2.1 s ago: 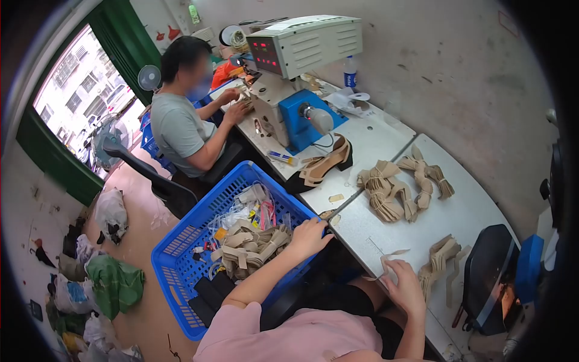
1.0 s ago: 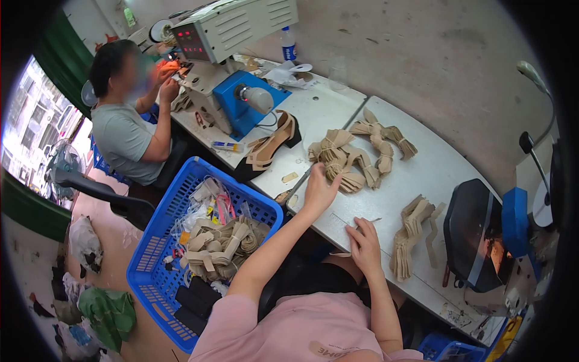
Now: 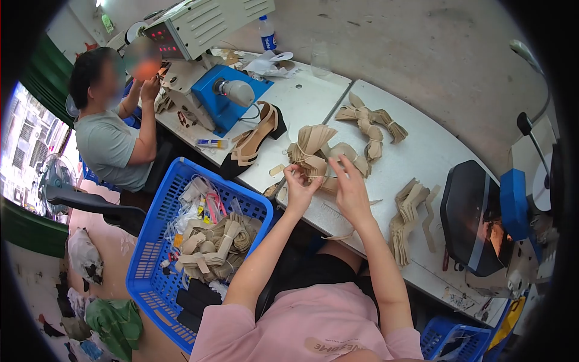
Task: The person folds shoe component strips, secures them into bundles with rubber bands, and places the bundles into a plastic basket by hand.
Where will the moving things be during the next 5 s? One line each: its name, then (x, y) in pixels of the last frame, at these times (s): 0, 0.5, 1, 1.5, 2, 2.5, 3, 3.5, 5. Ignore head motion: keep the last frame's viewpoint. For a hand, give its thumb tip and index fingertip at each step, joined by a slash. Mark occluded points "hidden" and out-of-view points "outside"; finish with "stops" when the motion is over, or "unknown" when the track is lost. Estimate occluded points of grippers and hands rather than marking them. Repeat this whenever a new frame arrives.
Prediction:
thick beige strip bundle: (309, 160) (305, 161) (297, 170) (297, 172) (292, 176) (307, 154) (305, 150) (309, 149) (319, 154)
zigzag beige strip bundle: (348, 154) (348, 154) (334, 151) (338, 155) (333, 160) (337, 135) stops
slim beige strip bundle: (370, 129) (370, 129) (370, 129) (370, 129) (370, 129) (364, 122) (361, 129) stops
small beige strip bundle: (389, 124) (389, 124) (389, 124) (389, 124) (389, 124) (389, 124) (389, 124) (382, 121) (377, 129)
left hand: (320, 178)/(301, 167) (315, 175)/(294, 166) (305, 185)/(279, 172) (305, 188)/(278, 168) (290, 196)/(273, 170) (310, 166)/(292, 150) (310, 160)/(294, 150) (316, 161)/(306, 154) (150, 295)/(153, 281)
right hand: (338, 181)/(333, 163) (340, 170)/(332, 159) (335, 171)/(331, 167) (330, 188)/(327, 187) (326, 166)/(326, 148) (355, 134)/(368, 121) (358, 146)/(375, 139) (391, 137)/(392, 128) (185, 253)/(182, 242)

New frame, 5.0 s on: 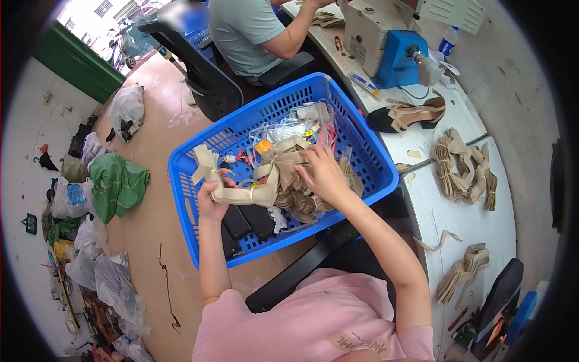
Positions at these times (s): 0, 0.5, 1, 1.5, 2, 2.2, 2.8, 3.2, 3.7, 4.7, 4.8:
pale beige strip bundle: (233, 188) (251, 202) (260, 201) (261, 201) (260, 201) (259, 203) (253, 197) (257, 205) (255, 196) (260, 194) (260, 194)
wide beige strip bundle: (291, 186) (288, 174) (297, 178) (297, 180) (295, 181) (298, 179) (306, 164) (300, 162) (306, 163) (304, 155) (300, 157)
left hand: (211, 185)/(225, 171) (239, 196)/(257, 182) (254, 199)/(268, 185) (258, 202)/(271, 187) (258, 201)/(271, 188) (256, 202)/(270, 188) (247, 196)/(262, 180) (246, 199)/(262, 179) (247, 193)/(267, 176) (247, 184)/(266, 174) (245, 182)/(265, 175)
right hand: (298, 166)/(303, 153) (294, 175)/(298, 162) (309, 183)/(317, 174) (305, 192)/(314, 183) (306, 198)/(312, 178) (308, 194)/(315, 178) (318, 179)/(322, 167) (320, 181)/(320, 162) (319, 178)/(321, 162) (316, 181)/(324, 154) (310, 186)/(320, 156)

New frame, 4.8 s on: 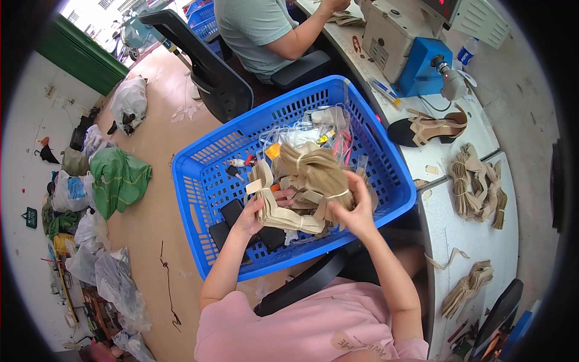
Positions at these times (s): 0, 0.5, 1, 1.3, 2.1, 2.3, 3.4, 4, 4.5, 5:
pale beige strip bundle: (274, 210) (250, 219) (239, 213) (240, 212) (242, 208) (243, 209) (249, 208) stops
wide beige strip bundle: (320, 172) (264, 199) (251, 196) (252, 197) (257, 196) (258, 197) (266, 198) stops
left hand: (259, 198)/(280, 188) (228, 192)/(272, 180) (211, 191)/(237, 175) (215, 192)/(238, 178) (223, 191)/(241, 176) (223, 191)/(241, 176) (233, 192)/(251, 175) stops
right hand: (330, 205)/(341, 173) (285, 252)/(278, 219) outside outside (367, 356)/outside (374, 354)/(377, 361) (401, 158)/(419, 132) stops

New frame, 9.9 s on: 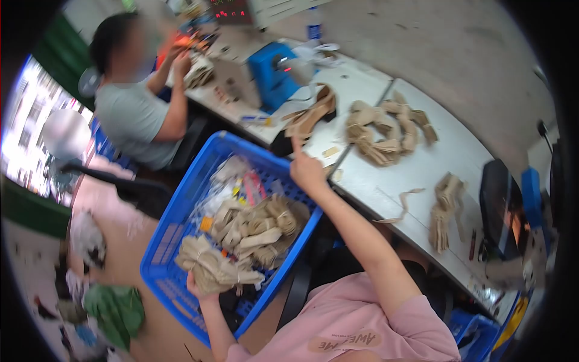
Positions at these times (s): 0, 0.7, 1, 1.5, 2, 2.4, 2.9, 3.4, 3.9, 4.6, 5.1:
pale beige strip bundle: (204, 274) (178, 283) (186, 281) (190, 280) (196, 287) (195, 288) (203, 289) (196, 309) (183, 306) (184, 293) (189, 292)
wide beige strip bundle: (215, 263) (179, 270) (185, 267) (186, 264) (193, 271) (194, 275) (200, 278) (197, 296) (186, 295) (188, 284) (195, 285)
beige strip bundle: hidden (225, 220) (230, 220) (204, 208) (187, 239) (218, 244) (215, 274) (230, 293) (216, 290) (213, 271) (208, 271)
beige strip bundle: hidden hidden hidden hidden hidden hidden hidden (217, 238) (226, 232) (202, 228) (186, 272)
left hand: (187, 273)/(195, 254) (158, 284)/(161, 266) (163, 279)/(168, 259) (171, 273)/(178, 259) (169, 285)/(177, 261) (168, 278)/(177, 254) (175, 275)/(186, 255) (196, 281)/(206, 273) (178, 282)/(184, 273) (166, 287)/(161, 273) (170, 287)/(169, 269)
right hand: (296, 163)/(298, 134) (235, 213)/(235, 200) (234, 217)/(240, 201) (221, 209)/(225, 199) (205, 248)/(205, 234) (217, 220)/(203, 211) (215, 264)/(203, 270) (232, 216)/(225, 206) (243, 218)/(228, 202) (229, 208)/(211, 206) (215, 253)/(195, 260)

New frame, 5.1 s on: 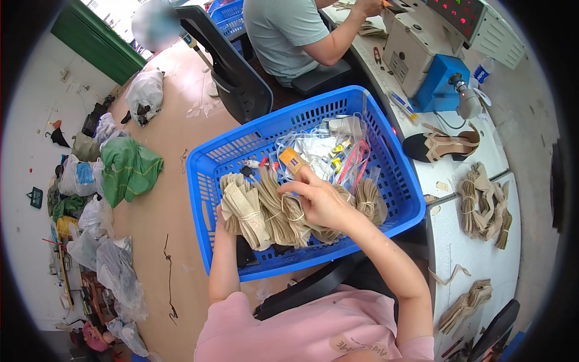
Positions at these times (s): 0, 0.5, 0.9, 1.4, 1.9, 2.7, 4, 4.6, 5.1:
pale beige strip bundle: (236, 213) (216, 193) (218, 188) stops
wide beige strip bundle: (251, 211) (234, 190) (232, 174) (237, 177) stops
beige strip bundle: (273, 206) (244, 169) (250, 173) (255, 175) stops
beige strip bundle: (294, 214) (256, 180) (271, 188) (295, 185) stops
tan strip bundle: (370, 201) (370, 201) (370, 201) (371, 204) (381, 187) (337, 167) (303, 154) hidden hidden
beige strip bundle: (335, 204) (335, 204) (335, 204) (335, 204) (338, 196) (306, 175) (285, 162) hidden hidden
fanned beige strip bundle: hidden hidden hidden hidden hidden (313, 210) (315, 208) (300, 171) (300, 166)
beige strip bundle: hidden hidden hidden hidden hidden (342, 198) (333, 190) (355, 172) (361, 178)
left hand: (221, 195)/(234, 178) (214, 184)/(220, 176) (262, 186)/(255, 165) (308, 199)/(311, 185) (335, 202)/(332, 189) (302, 179)/(302, 159) (311, 222)/(310, 205) (285, 179)/(289, 175) (280, 180)/(291, 171)
right hand: (305, 200)/(281, 192) (265, 188)/(264, 170) (280, 192)/(271, 168) (360, 200)/(372, 182) (391, 192)/(375, 181) (346, 172)/(341, 162) (341, 192)/(342, 178) (365, 172)/(354, 165) (369, 179)/(354, 168)

